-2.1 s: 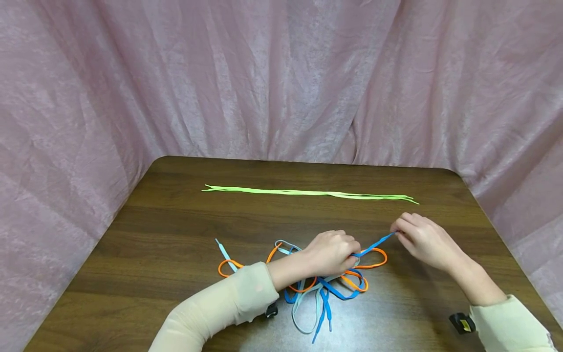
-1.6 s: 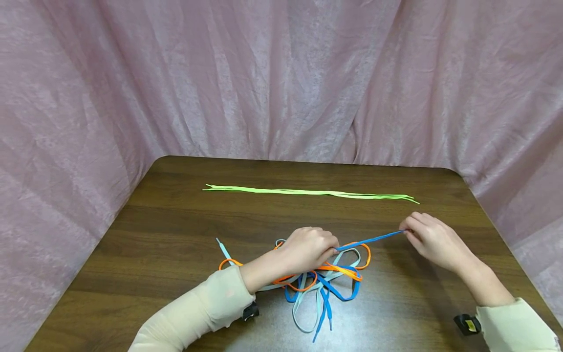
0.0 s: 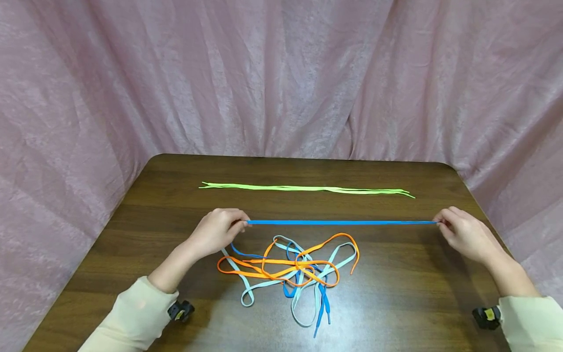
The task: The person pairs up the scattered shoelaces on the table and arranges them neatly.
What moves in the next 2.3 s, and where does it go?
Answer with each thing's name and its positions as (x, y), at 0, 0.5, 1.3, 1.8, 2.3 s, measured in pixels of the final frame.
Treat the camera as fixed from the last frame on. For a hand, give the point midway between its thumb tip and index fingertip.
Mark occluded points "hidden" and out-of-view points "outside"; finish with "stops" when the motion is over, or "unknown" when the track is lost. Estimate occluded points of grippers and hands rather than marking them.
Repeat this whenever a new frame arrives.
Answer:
blue shoelace: (318, 223) (316, 218) (310, 212) (306, 205) (304, 203)
left hand: (246, 223) (219, 216) (195, 206) (195, 200) (196, 197)
right hand: (433, 225) (432, 224) (423, 217) (413, 208) (407, 205)

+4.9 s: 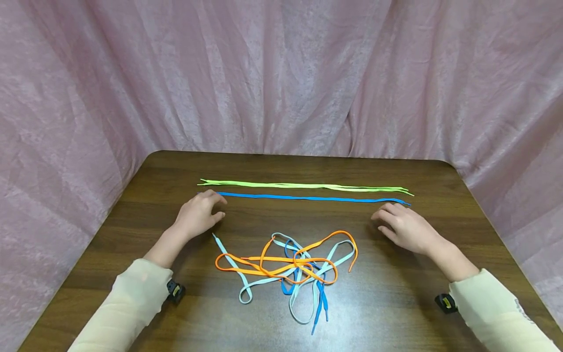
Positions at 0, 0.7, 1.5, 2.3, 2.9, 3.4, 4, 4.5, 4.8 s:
blue shoelace: (287, 290) (287, 290) (287, 290) (286, 290) (287, 290) (287, 290) (303, 263) (303, 253) (295, 247)
left hand: (224, 209) (247, 226) (267, 241) (274, 244) (287, 246) (312, 253) (308, 253) (296, 254) (285, 250)
right hand: (372, 223) (341, 257) (321, 287) (318, 273) (329, 245) (332, 242) (338, 243) (344, 239) (353, 234)

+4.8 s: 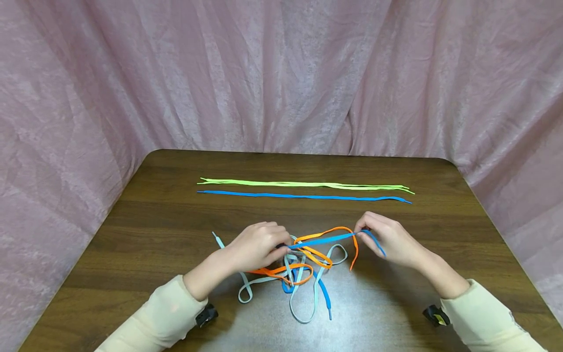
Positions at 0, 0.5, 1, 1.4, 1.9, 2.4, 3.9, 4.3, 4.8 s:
blue shoelace: (296, 246) (291, 232) (304, 222) (309, 216) (310, 212) (308, 212) (304, 206) (305, 202) (304, 200)
left hand: (286, 249) (266, 236) (250, 226) (233, 219) (213, 211) (196, 210) (188, 200) (192, 196) (196, 193)
right hand: (354, 233) (375, 223) (389, 219) (401, 215) (410, 213) (417, 214) (412, 209) (412, 205) (408, 201)

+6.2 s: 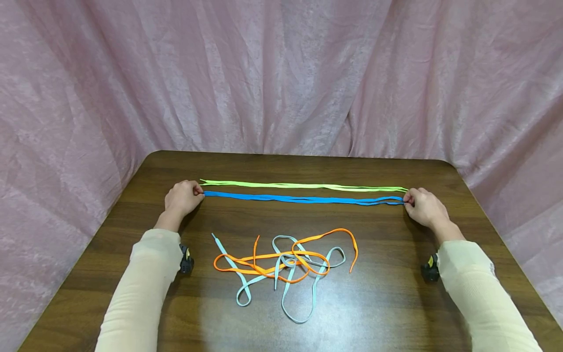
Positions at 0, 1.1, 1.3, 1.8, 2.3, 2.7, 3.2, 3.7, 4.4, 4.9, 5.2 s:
left hand: (200, 195) (211, 200) (219, 202) (238, 213) (251, 226) (258, 234) (267, 239) (269, 253) (258, 256) (258, 250) (252, 246)
right hand: (403, 203) (379, 206) (370, 209) (351, 222) (340, 232) (343, 232) (346, 224) (356, 214) (363, 217) (366, 215) (370, 216)

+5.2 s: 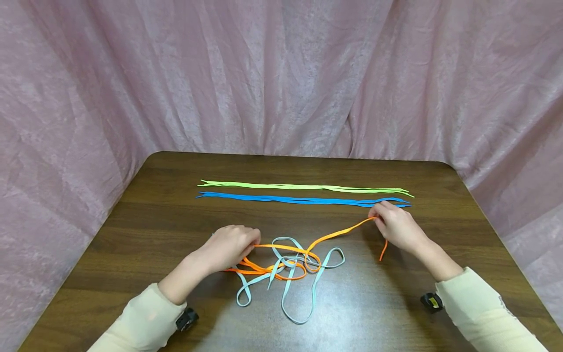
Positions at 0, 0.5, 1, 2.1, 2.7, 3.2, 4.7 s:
orange shoelace: (304, 252) (300, 253) (301, 239) (299, 223) (298, 223) (299, 222) (304, 213)
left hand: (253, 246) (231, 240) (214, 234) (189, 221) (182, 220) (179, 218) (195, 208)
right hand: (370, 217) (383, 218) (392, 221) (399, 224) (407, 224) (411, 223) (412, 215)

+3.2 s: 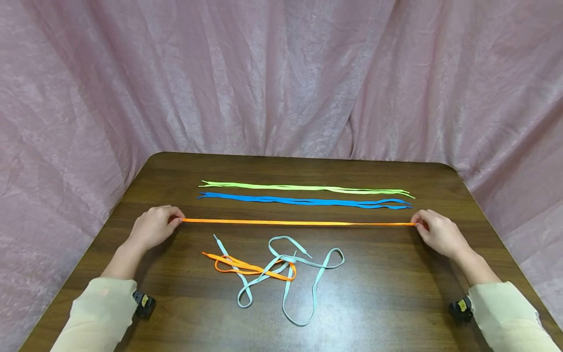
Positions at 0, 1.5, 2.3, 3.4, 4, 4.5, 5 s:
left hand: (180, 219) (196, 208) (197, 209) (213, 227) (217, 249) (215, 260) (214, 253)
right hand: (412, 224) (413, 216) (411, 220) (367, 214) (338, 227) (316, 236) (289, 248)

